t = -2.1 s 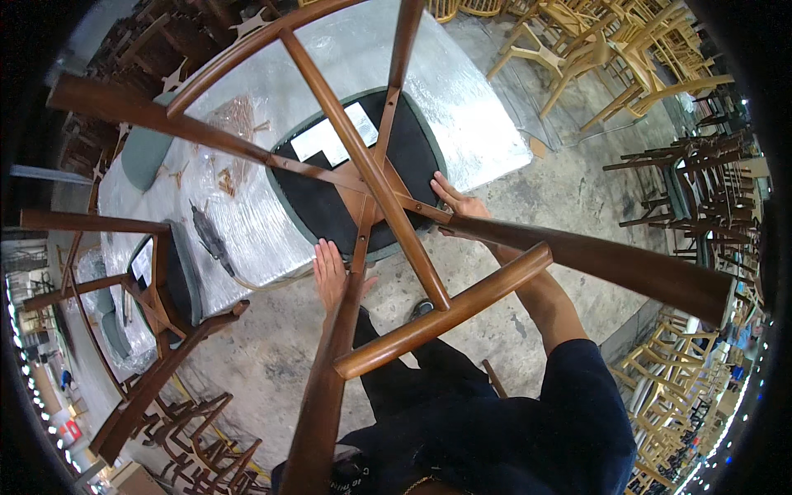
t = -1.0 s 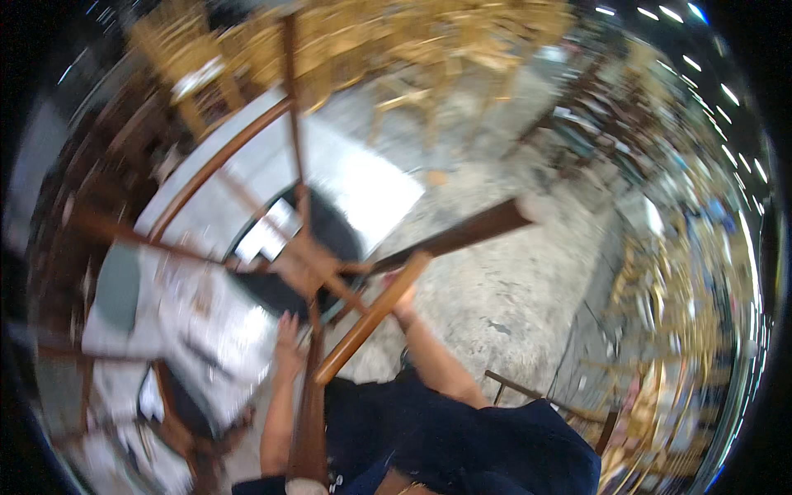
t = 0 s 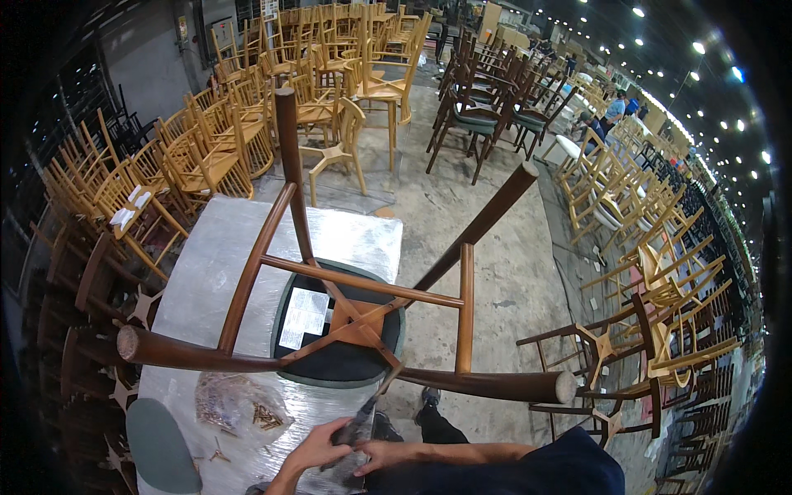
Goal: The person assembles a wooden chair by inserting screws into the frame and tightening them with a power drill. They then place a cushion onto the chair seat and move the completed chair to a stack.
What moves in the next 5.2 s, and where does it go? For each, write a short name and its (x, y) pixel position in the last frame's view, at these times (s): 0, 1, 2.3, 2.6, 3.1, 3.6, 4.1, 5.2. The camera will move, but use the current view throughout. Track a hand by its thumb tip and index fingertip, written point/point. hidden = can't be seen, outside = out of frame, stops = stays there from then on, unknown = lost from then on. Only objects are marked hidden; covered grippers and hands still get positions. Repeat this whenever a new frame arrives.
black power drill with air hose: (350, 433) (369, 373) (384, 342) (322, 371) (400, 272) (403, 274) (393, 288) (404, 280)
left hand: (353, 454)/(353, 427) (330, 398)/(319, 382) (293, 366)/(284, 357) (293, 366)/(280, 353) (291, 367)/(280, 355) (292, 369)/(283, 357) (290, 367)/(281, 357) (291, 362)/(277, 345)
right hand: (356, 472)/(345, 454) (364, 384)/(367, 365) (381, 344)/(396, 326) (333, 392)/(333, 385) (393, 275)/(403, 263) (392, 276)/(404, 267) (385, 286)/(398, 275) (387, 285)/(396, 278)

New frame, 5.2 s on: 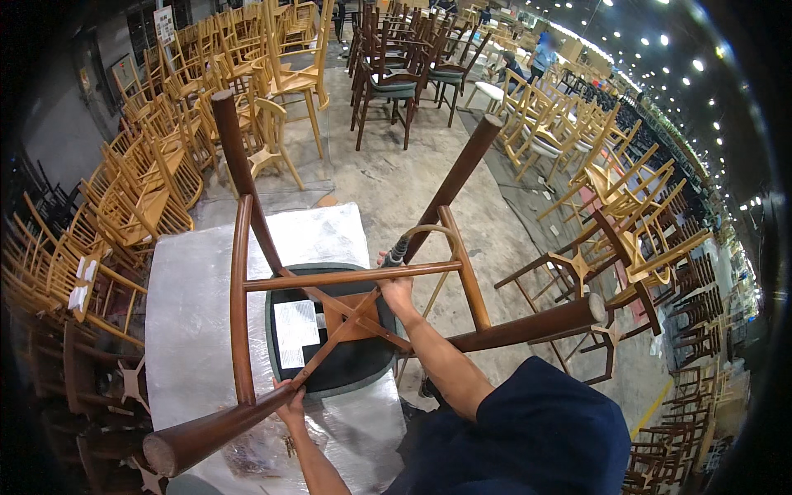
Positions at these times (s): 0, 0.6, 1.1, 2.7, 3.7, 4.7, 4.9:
dark wooden chair with green seat: (351, 317) (351, 313) (349, 314) (347, 324) (334, 326) (347, 323) (342, 322)
black power drill with air hose: (395, 257) (393, 253) (397, 262) (397, 254) (325, 344) (302, 366) (318, 371)
right hand: (374, 268)/(380, 258) (378, 265)/(382, 250) (377, 270)/(386, 254) (375, 279)/(379, 258) (306, 363)/(304, 340) (296, 384)/(289, 368) (309, 385)/(297, 366)

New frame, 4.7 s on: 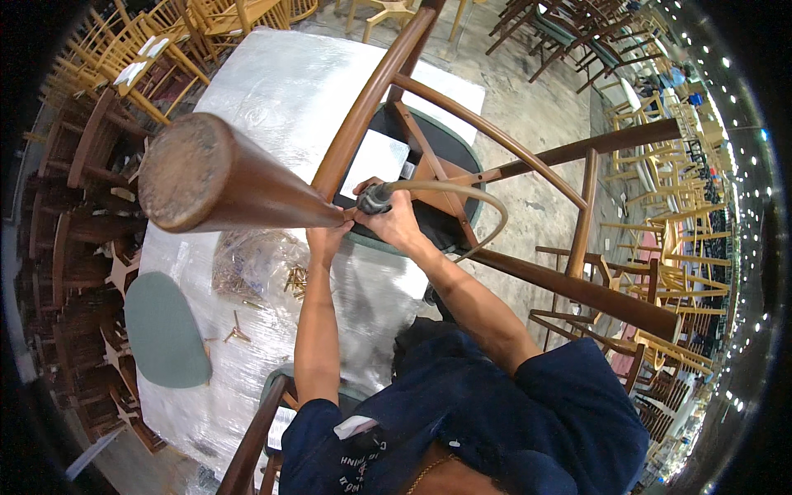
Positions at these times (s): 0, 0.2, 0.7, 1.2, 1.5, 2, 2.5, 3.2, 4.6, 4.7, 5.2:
black power drill with air hose: (375, 198) (398, 211) (515, 214) (511, 213) (504, 214) (512, 208) (498, 218) (496, 219) (470, 96) (460, 101) (455, 100)
left hand: (355, 220)/(341, 207) (352, 219)/(340, 208) (353, 218)/(341, 208) (356, 219)/(343, 208) (355, 219)/(343, 206) (350, 227)/(329, 219) (424, 219)/(418, 184) (400, 211)/(393, 195) (387, 211)/(379, 192) stops
right hand: (356, 214)/(358, 193) (378, 221)/(378, 193) (489, 209)/(503, 194) (483, 209)/(497, 195) (476, 211)/(490, 193) (477, 208)/(499, 190) (477, 217)/(490, 203) (473, 217)/(485, 206) (441, 96)/(450, 84) (434, 99)/(442, 87) (427, 97)/(436, 85)

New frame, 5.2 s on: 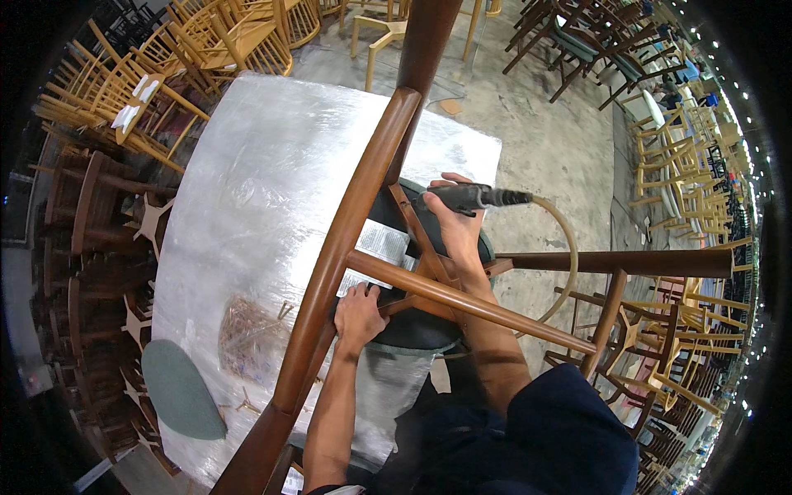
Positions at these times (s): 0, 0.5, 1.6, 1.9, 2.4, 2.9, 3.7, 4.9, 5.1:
dark wooden chair with green seat: (436, 287) (433, 289) (433, 290) (440, 287) (434, 287) (426, 283) (418, 280) (447, 290) (447, 290)
black power drill with air hose: (463, 197) (457, 179) (424, 177) (434, 174) (431, 170) (411, 164) (436, 147) (393, 422) (383, 438)
left hand: (386, 316)/(377, 293) (387, 316)/(378, 292) (388, 313)/(377, 291) (390, 317)/(378, 294) (390, 317)/(378, 296) (386, 314)/(374, 296) (384, 314)/(376, 298) (408, 441)/(406, 407) (406, 429)/(389, 422)
right hand: (427, 195)/(440, 174) (427, 181)/(439, 165) (403, 201)/(403, 183) (404, 193)/(411, 183) (401, 190)/(411, 179) (393, 192)/(405, 171) (413, 179)/(430, 164) (366, 427)/(360, 397) (397, 443)/(383, 416)

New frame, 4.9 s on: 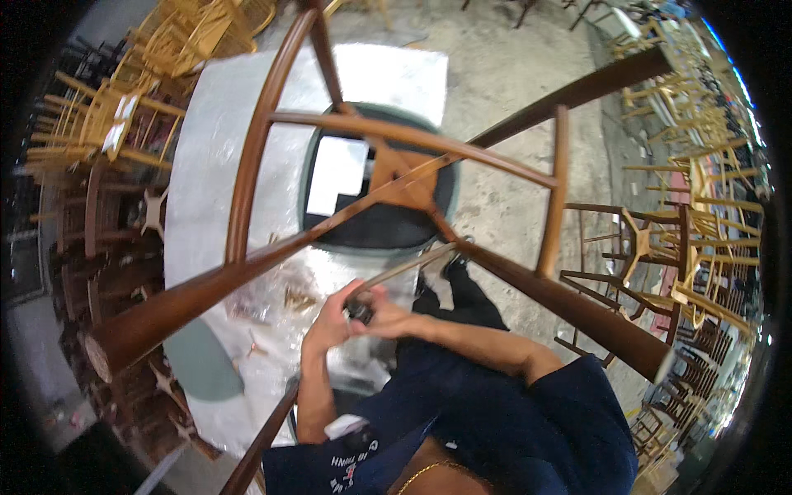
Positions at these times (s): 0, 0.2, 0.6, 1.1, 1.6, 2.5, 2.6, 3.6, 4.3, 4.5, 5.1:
dark wooden chair with green seat: (402, 181) (402, 181) (402, 181) (477, 127) (631, 88) (618, 25) (620, 30) (603, 7) outside stops
black power drill with air hose: (360, 307) (351, 329) (318, 300) stops
left hand: (374, 322)/(378, 295) (393, 332)/(377, 329) (443, 295)/(450, 256) (554, 97)/(544, 99) (686, 33)/(683, 38) outside outside/(596, 2) outside outside outside (620, 18)/(622, 23)
right hand: (354, 336)/(348, 308) (389, 353)/(376, 329) (523, 302)/(522, 301) (503, 353)/(501, 358) (682, 186)/(663, 162) (665, 17)/(657, 15) (657, 13)/(650, 13) outside (639, 48)/(638, 51) (634, 42)/(633, 45) (632, 46)/(630, 47)

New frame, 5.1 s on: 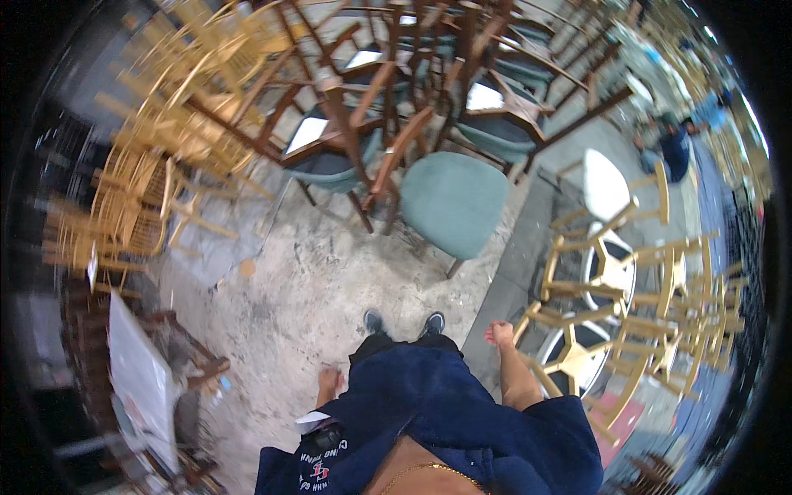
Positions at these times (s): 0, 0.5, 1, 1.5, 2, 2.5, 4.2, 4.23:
dark wooden chair with green seat: hidden (169, 478) (169, 478) (169, 478) (171, 480) (172, 476) outside outside
left hand: (342, 352)/(347, 360) (298, 459)/(305, 460) outside outside outside outside outside/(167, 493) (167, 493)/(164, 490)
right hand: (488, 319)/(486, 318) (341, 338)/(344, 339) (205, 439)/(210, 436) outside outside outside outside outside

